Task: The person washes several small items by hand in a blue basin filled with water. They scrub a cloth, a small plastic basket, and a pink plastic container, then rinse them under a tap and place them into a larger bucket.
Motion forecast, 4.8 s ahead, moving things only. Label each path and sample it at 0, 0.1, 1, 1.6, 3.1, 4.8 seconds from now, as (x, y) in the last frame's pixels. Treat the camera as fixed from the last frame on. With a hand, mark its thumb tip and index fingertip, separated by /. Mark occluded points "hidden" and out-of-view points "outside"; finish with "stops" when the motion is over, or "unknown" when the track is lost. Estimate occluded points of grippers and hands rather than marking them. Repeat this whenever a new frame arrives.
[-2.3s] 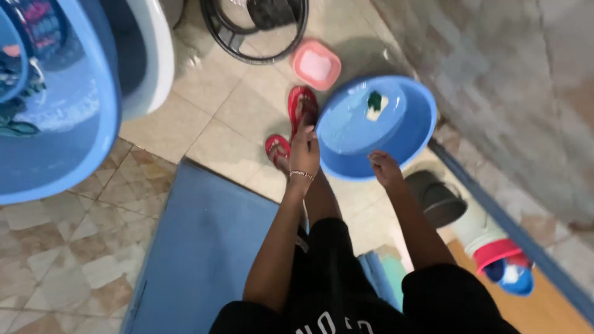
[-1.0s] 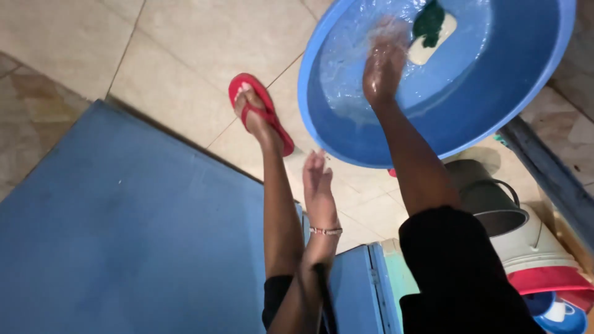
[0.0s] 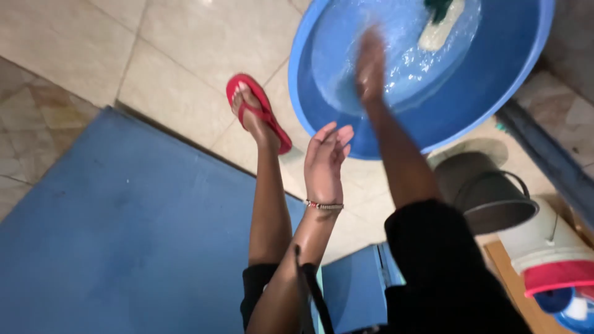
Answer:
cream soap bar: (441, 26) (441, 26) (441, 26) (441, 26) (328, 103) hidden
left hand: (329, 136)/(334, 125) (328, 131)/(333, 119) (230, 121)/(242, 100) (79, 168)/(99, 139) (287, 127)/(296, 116) (45, 163)/(63, 140)
right hand: (381, 45)/(380, 24) (344, 74)/(342, 56) (347, 50)/(338, 51) unknown

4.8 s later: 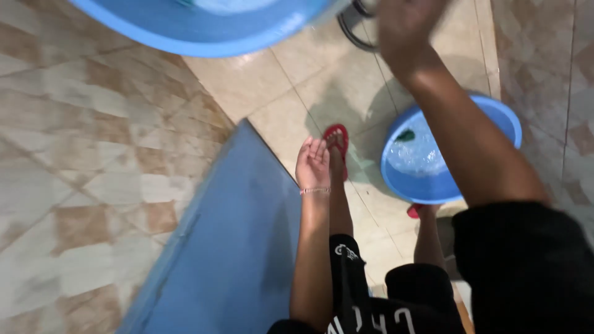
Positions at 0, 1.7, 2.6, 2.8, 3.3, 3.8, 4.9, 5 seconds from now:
pink slotted soap dish: hidden (447, 136) (416, 154) (414, 151) (425, 161) (417, 157) (419, 155) (419, 148)
green scouring pad: (405, 136) (405, 136) (400, 129) (387, 158) (412, 150) (448, 128) (405, 133) (442, 123)
left hand: (306, 145)/(312, 136) (417, 160)/(407, 146) (385, 156)/(384, 154) (381, 152)/(385, 155) (399, 153)/(400, 157) (386, 153)/(387, 154) (395, 155)/(390, 154) (394, 152)/(388, 146)

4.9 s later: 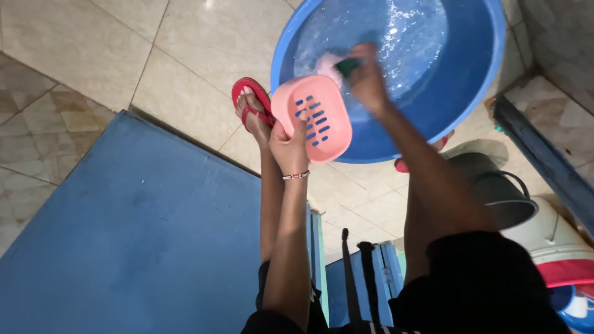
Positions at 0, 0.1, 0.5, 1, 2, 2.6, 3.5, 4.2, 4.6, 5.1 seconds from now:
pink slotted soap dish: (312, 118) (302, 108) (280, 96) (312, 102) (298, 112) (335, 113) (351, 117) (332, 102) (357, 131) (430, 204)
green scouring pad: (347, 66) (410, 29) (313, 96) (317, 134) (379, 36) (322, 152) hidden (313, 136) (393, 117) (474, 41)
left hand: (305, 118)/(301, 116) (296, 114)/(289, 105) (281, 112)/(274, 102) (285, 113)/(293, 105) (297, 123)/(284, 112) (313, 116)/(319, 112) (321, 121)/(316, 108) (291, 111)/(301, 112) (333, 138)/(328, 137) (426, 225)/(394, 191)
right hand: (360, 64)/(356, 53) (413, 34)/(416, 23) (322, 95)/(313, 85) (323, 160)/(314, 151) (372, 23)/(372, 27) (306, 146)/(315, 127) (377, 71)/(368, 68) (326, 128)/(312, 115) (397, 131)/(384, 126) unknown

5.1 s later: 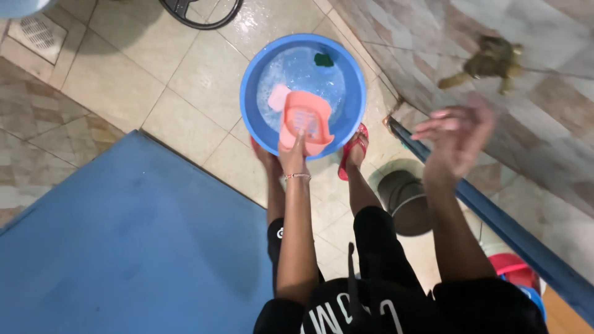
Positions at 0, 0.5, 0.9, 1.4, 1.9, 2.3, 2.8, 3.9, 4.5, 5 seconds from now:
pink slotted soap dish: (305, 122) (355, 87) (385, 77) (388, 75) (375, 64) (382, 64) (385, 88) (374, 91) (377, 72) (361, 74)
brass tap handle: (510, 69) (515, 67) (513, 74) (503, 77) (520, 80) (506, 74) (509, 80) (509, 80) (509, 80) (517, 76)
left hand: (302, 129)/(291, 121) (370, 103)/(352, 86) (413, 78)/(392, 69) (399, 64)/(391, 64) (401, 101)/(391, 61) (411, 91)/(400, 54) (375, 105)/(365, 77) (410, 77)/(377, 64) (352, 71)/(360, 73) (356, 85)/(350, 86)
right hand: (454, 119)/(474, 99) (509, 80)/(490, 78) (535, 106)/(515, 71) (500, 99)/(511, 63) (499, 68)/(498, 67) (481, 96)/(498, 60) (396, 109)/(392, 100) (379, 115)/(395, 97) (394, 85)/(385, 85) (516, 110)/(509, 92)

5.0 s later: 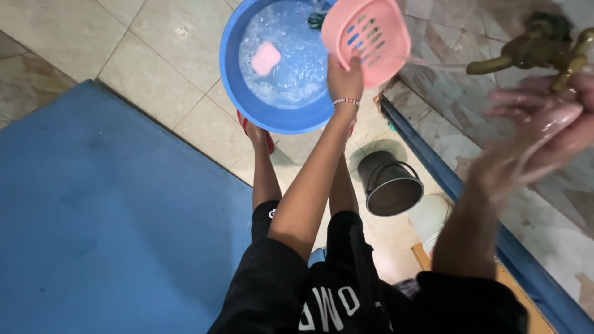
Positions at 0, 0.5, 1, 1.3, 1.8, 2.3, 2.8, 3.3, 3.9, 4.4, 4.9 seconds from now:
pink slotted soap dish: (366, 40) (320, 83) (239, 98) (231, 102) (238, 108) (250, 92) (229, 87) (221, 87) (216, 79) (194, 112) (83, 269)
pink soap bar: (265, 58) (265, 58) (265, 58) (265, 58) (265, 58) (265, 58) (265, 58) (263, 72) (285, 82) (226, 124) (35, 301)
brass tap handle: (575, 61) (576, 47) hidden hidden hidden hidden hidden hidden hidden hidden (568, 67)
left hand: (359, 53)/(351, 53) (319, 93)/(310, 98) (245, 106)/(242, 115) (238, 112)/(233, 116) (241, 115)/(234, 114) (257, 110)/(254, 106) (236, 107)/(236, 104) (230, 107)/(230, 105) (226, 97)/(219, 94) (206, 120)/(200, 112) (85, 212)/(113, 197)
right hand: (563, 105)/(555, 81) (590, 56)/(543, 103) (522, 87)/(502, 83) (329, 116)/(328, 110) (338, 121)/(334, 118) (340, 62)/(340, 59) (284, 58)/(279, 47) (269, 70)/(261, 64) (293, 94)/(289, 79) (242, 118)/(236, 97) (112, 249)/(118, 191)

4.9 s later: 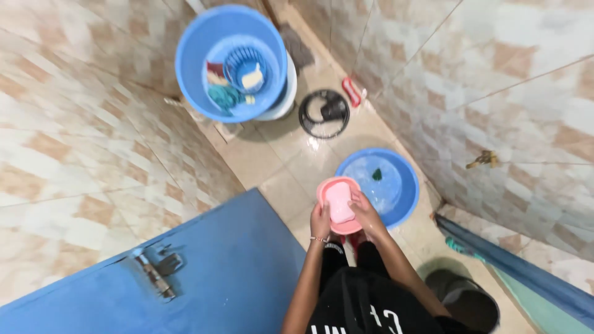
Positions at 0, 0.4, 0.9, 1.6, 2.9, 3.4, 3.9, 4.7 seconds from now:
pink slotted soap dish: (341, 205) (331, 200) (300, 182) (242, 130) (211, 73) (221, 50) (223, 56) (223, 56)
pink soap bar: (340, 201) (330, 206) (295, 184) (231, 125) (204, 67) (217, 46) (225, 45) hidden
left hand: (327, 200)/(330, 201) (306, 197)/(317, 197) (272, 176)/(287, 178) (227, 127)/(240, 133) (205, 135)/(215, 134) (203, 130)/(213, 129) (208, 132)/(218, 126) (285, 165)/(297, 161)
right hand: (349, 201)/(349, 187) (417, 215)/(405, 202) (401, 191)/(399, 182) (267, 141)/(270, 132) (222, 86)/(228, 75) (221, 64)/(223, 62) (241, 95)/(238, 99) (351, 168)/(348, 167)

